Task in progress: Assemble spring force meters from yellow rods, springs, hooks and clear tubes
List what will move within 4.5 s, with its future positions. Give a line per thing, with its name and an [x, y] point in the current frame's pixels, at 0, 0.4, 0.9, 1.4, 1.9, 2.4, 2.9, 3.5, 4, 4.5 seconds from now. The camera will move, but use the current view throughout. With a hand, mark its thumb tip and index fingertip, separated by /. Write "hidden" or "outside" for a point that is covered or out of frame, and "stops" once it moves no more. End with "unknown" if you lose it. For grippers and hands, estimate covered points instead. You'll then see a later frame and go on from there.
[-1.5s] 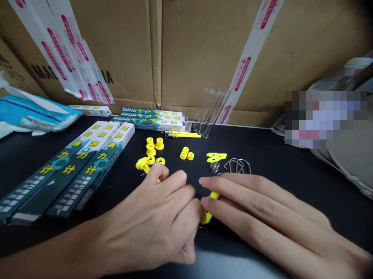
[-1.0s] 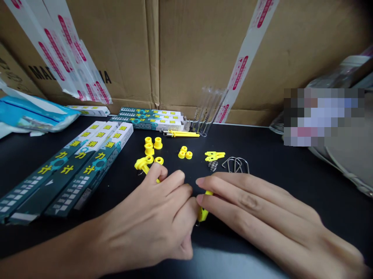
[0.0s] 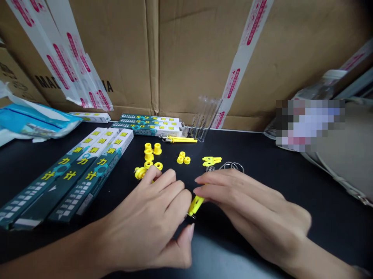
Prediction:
yellow rod with spring and hook: [153, 182] [158, 194] [181, 197] [182, 194] [172, 193] [163, 192] [155, 191] [106, 195] [146, 193] [169, 186]
flat yellow slotted connector: [196, 204] [198, 196] [196, 194] [200, 190] [203, 186] [197, 186] [189, 190] [195, 190] [196, 186] [215, 165]
left hand: [178, 214]/[181, 216] [184, 203]/[188, 203] [190, 198]/[181, 213] [189, 193]/[179, 208] [192, 195]/[188, 190] [188, 189]/[179, 192] [185, 192]/[178, 195] [186, 192]/[183, 185] [184, 189]/[181, 186] [177, 191]/[180, 184]
right hand: [216, 193]/[199, 197] [214, 186]/[203, 191] [212, 189]/[210, 205] [205, 191]/[204, 191] [208, 183]/[197, 183] [203, 188]/[192, 179] [198, 192]/[188, 189] [197, 194]/[191, 184] [200, 189]/[192, 187] [216, 162]/[210, 173]

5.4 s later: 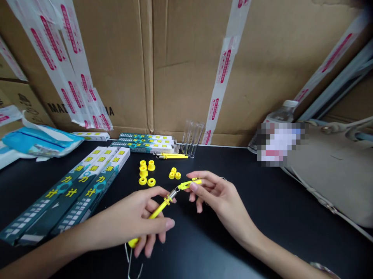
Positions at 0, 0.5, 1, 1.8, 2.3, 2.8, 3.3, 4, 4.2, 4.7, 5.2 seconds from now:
yellow rod with spring and hook: [153, 216] [136, 232] [118, 248] [121, 247] [119, 252] [120, 253] [120, 247] [122, 242] stops
flat yellow slotted connector: [189, 184] [181, 197] [168, 195] [166, 199] [168, 199] [169, 202] [171, 203] [172, 198] [174, 203] [167, 196] [167, 192]
clear plastic tube: [197, 141] [197, 141] [197, 141] [197, 141] [197, 141] [197, 141] [197, 141] [197, 141] [197, 140] [200, 157] [186, 172]
small metal spring: hidden hidden [198, 187] [187, 193] [180, 196] hidden hidden hidden hidden hidden hidden
left hand: [175, 219]/[175, 202] [176, 198]/[178, 197] [170, 196]/[169, 208] [173, 201]/[168, 209] [175, 202]/[169, 210] [177, 202]/[173, 206] [179, 202]/[172, 209] [175, 198]/[173, 208] [176, 201]/[172, 212] [176, 197]/[170, 204] [167, 182]/[166, 193]
right hand: [189, 184]/[186, 179] [179, 199]/[179, 198] [198, 183]/[197, 179] [187, 196]/[187, 193] [181, 195]/[179, 192] [175, 202]/[174, 197] [172, 207]/[171, 197] [193, 144]/[196, 141] [195, 140]/[196, 140] [199, 156]/[195, 152] [185, 174]/[181, 165]

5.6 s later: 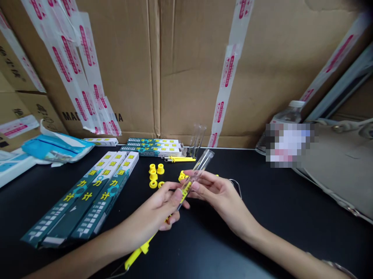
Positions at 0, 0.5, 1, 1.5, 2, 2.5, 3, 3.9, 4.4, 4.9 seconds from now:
yellow rod with spring and hook: [146, 245] [157, 229] [168, 220] [172, 207] [163, 202] [170, 181] [167, 179] [173, 187] [176, 186] [175, 185]
flat yellow slotted connector: [185, 192] [169, 167] [166, 168] [163, 161] [144, 149] [152, 136] [147, 144] [159, 139] [162, 141] [161, 141]
clear plastic tube: [191, 182] [171, 160] [169, 160] [163, 153] [141, 144] [162, 159] [161, 165] [169, 164] stops
left hand: [184, 189]/[186, 189] [178, 173]/[178, 179] [179, 174]/[178, 177] [175, 176]/[181, 178] [159, 162]/[161, 165] [181, 182]/[185, 184] [185, 184]/[185, 191] [184, 189]/[188, 192] stops
right hand: [190, 182]/[183, 173] [161, 235]/[174, 219] [156, 238]/[168, 244] [165, 216]/[167, 221] [159, 226]/[160, 218] [175, 200]/[190, 198] [177, 200]/[193, 203] [170, 210]/[172, 218] [176, 201]/[175, 220] [175, 201]/[173, 214]

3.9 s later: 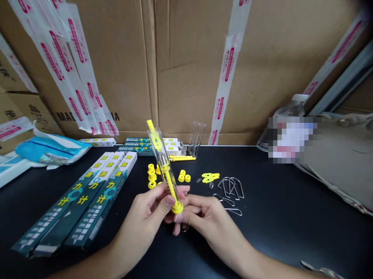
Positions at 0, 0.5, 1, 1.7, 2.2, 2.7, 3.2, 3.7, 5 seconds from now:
yellow rod with spring and hook: [171, 188] [174, 187] [174, 186] [175, 188] [175, 191] [170, 190] [167, 191] [174, 211] [174, 191]
flat yellow slotted connector: [155, 138] [159, 140] [158, 140] [157, 140] [157, 141] [148, 146] [136, 150] [147, 166] [159, 142]
clear plastic tube: [164, 165] [167, 166] [167, 165] [168, 165] [167, 168] [160, 169] [150, 168] [145, 161] [168, 170]
left hand: [182, 191]/[188, 193] [183, 190]/[190, 193] [184, 190]/[191, 193] [184, 190]/[192, 201] [186, 197]/[189, 209] [174, 190]/[185, 197] [168, 189]/[180, 195] [165, 180]/[172, 188] [185, 193]/[188, 203]
right hand: [169, 213]/[171, 221] [175, 204]/[175, 223] [174, 204]/[172, 217] [179, 202]/[178, 223] [179, 207]/[181, 228] [172, 206]/[171, 235] [173, 207]/[165, 212] [175, 206]/[177, 202] [186, 214]/[195, 214]

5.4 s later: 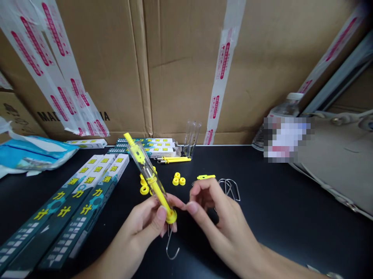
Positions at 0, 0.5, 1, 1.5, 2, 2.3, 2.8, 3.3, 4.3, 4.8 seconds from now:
yellow rod with spring and hook: [162, 200] [177, 205] [176, 210] [159, 204] [163, 222] [168, 229] [165, 208] [159, 212] [161, 216] [161, 217]
flat yellow slotted connector: [136, 150] [183, 155] [185, 160] [154, 156] [186, 168] [201, 182] [180, 166] [192, 175] [196, 180] [196, 181]
clear plastic tube: [150, 177] [180, 189] [180, 189] [157, 181] [173, 199] [182, 212] [172, 190] [174, 195] [178, 199] [178, 200]
yellow flanged end cap: [152, 172] [152, 172] [152, 172] [152, 172] [152, 172] [152, 172] [157, 168] [207, 164] [208, 167] [204, 168]
left hand: [171, 203]/[181, 205] [182, 215]/[191, 212] [190, 225]/[189, 220] [170, 205]/[173, 200] [182, 229]/[182, 211] [183, 227]/[183, 235] [167, 211]/[170, 229] [171, 206]/[164, 223] [173, 210]/[164, 228] [173, 209]/[166, 227]
right hand: [186, 203]/[191, 200] [184, 191]/[177, 181] [183, 195]/[177, 191] [208, 161]/[205, 161] [179, 211]/[160, 206] [172, 191]/[159, 180] [160, 170]/[159, 167] [206, 170]/[205, 162] [208, 172]/[207, 164] [212, 173]/[204, 167]

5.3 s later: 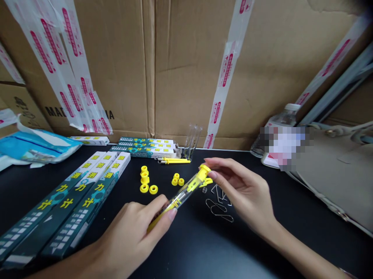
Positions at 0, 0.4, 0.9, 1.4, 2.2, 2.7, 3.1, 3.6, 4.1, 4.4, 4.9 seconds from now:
yellow rod with spring and hook: [161, 215] [161, 214] [165, 217] [173, 226] [170, 224] [168, 201] [158, 200] [151, 193] [155, 196] stops
flat yellow slotted connector: [195, 183] [194, 182] [196, 177] [196, 179] [194, 181] [201, 173] [196, 187] [179, 168] [190, 178] [188, 176] [192, 179]
clear plastic tube: [177, 201] [176, 199] [179, 200] [182, 207] [180, 207] [181, 190] [177, 193] [165, 181] [173, 187] [172, 186] [175, 187]
yellow flanged end cap: [204, 170] [203, 170] [205, 165] [202, 166] [199, 172] [208, 166] [205, 182] [189, 160] [199, 173] [198, 171] [200, 174]
small yellow knob: [181, 182] [181, 182] [181, 182] [181, 182] [181, 182] [181, 182] [181, 182] [181, 182] [197, 173] [210, 166] [206, 171]
left hand: [173, 208]/[164, 227] [172, 209]/[164, 226] [176, 235]/[179, 205] [174, 272]/[185, 189] [164, 229]/[181, 188] [169, 211]/[173, 192] [171, 200]/[168, 200] [160, 185]/[163, 194] [164, 192]/[170, 186] [164, 192]/[169, 189] [166, 192]/[171, 191]
right hand: [210, 172]/[205, 164] [209, 173]/[202, 166] [197, 188]/[203, 158] [198, 182]/[199, 157] [194, 187]/[197, 168] [202, 176]/[208, 162] [205, 194]/[206, 187] [193, 181]/[191, 172] [194, 179]/[193, 180] [213, 170]/[206, 162] [207, 173]/[202, 165]

